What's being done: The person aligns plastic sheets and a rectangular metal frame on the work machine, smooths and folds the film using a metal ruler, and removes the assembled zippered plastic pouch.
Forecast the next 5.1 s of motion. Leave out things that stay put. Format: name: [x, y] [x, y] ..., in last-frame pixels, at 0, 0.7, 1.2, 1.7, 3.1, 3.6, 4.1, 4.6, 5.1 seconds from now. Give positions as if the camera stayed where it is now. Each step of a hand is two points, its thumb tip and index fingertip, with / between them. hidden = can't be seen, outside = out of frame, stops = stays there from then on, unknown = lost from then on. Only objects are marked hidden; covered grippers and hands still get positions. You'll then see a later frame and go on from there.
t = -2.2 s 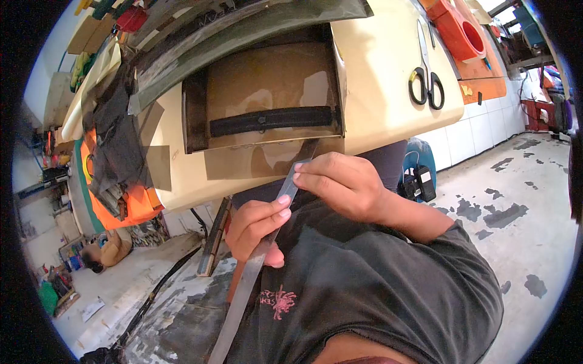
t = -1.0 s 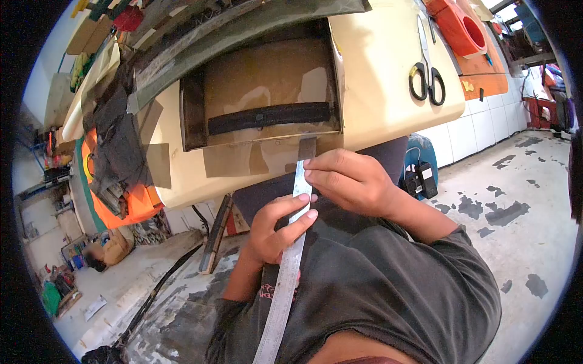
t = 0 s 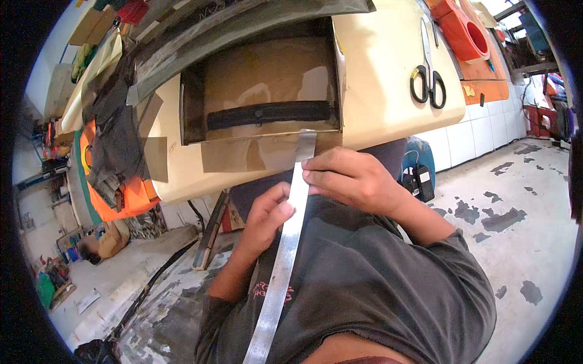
long metal ruler: [288, 250] [294, 247] [299, 242] [304, 237] [299, 249] [280, 250] [244, 264] [203, 263] [168, 199]
left hand: [293, 207]/[297, 200] [307, 208]/[308, 190] [312, 197]/[313, 180] [318, 195]/[317, 182] [321, 196]/[320, 182] [305, 197]/[308, 184] [282, 208]/[294, 196] [250, 199]/[275, 192] [205, 221]/[216, 187]
right hand: [316, 191]/[309, 175] [326, 188]/[314, 174] [334, 181]/[319, 164] [339, 179]/[323, 160] [333, 172]/[321, 161] [324, 173]/[313, 164] [310, 184]/[300, 174] [310, 207]/[311, 199] [300, 196]/[308, 183]

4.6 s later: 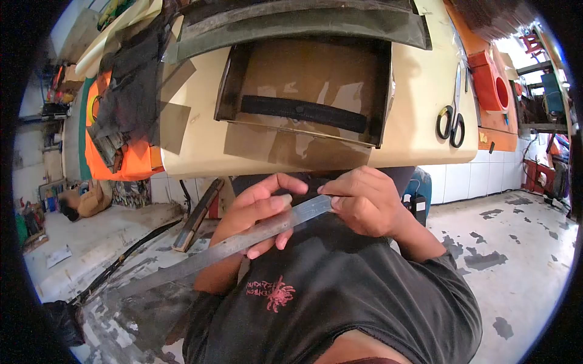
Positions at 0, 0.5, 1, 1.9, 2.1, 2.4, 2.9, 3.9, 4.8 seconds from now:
long metal ruler: [223, 248] [202, 170] [167, 171] [141, 119] [140, 116] [141, 114] [129, 122] stops
translucent zippered plastic pouch: [305, 100] [305, 100] [305, 100] [305, 100] [305, 100] [305, 100] [305, 100] [300, 127] [210, 289]
rectangular metal frame: [307, 87] [307, 87] [307, 87] [307, 83] [307, 80] [307, 81] [308, 79] [319, 91] [318, 90]
left hand: [278, 191]/[300, 189] [225, 204]/[242, 171] [182, 166]/[189, 157] [134, 110]/[140, 123] [137, 108]/[142, 122] [140, 109]/[142, 120] [224, 145]/[215, 135] [259, 188]/[263, 182] [162, 297]/[156, 289]
right hand: [331, 211]/[337, 203] [325, 198]/[337, 187] [303, 209]/[307, 193] [309, 151]/[306, 115] [312, 147]/[311, 118] [317, 141]/[315, 127] [311, 145]/[306, 127] [335, 153]/[330, 140] [336, 144]/[332, 136]

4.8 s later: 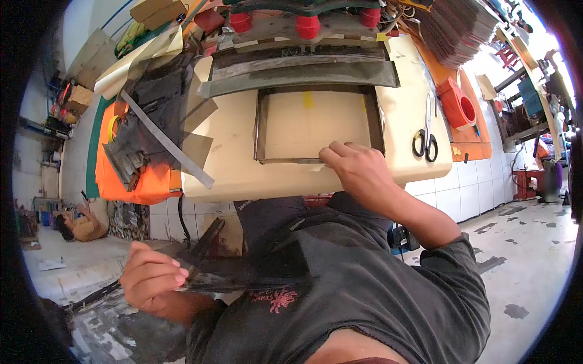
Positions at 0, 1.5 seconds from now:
translucent zippered plastic pouch: [239, 270] [232, 215]
left hand: [185, 287]/[179, 279] [170, 197]/[156, 172]
right hand: [334, 165]/[331, 158] [270, 299]/[248, 197]

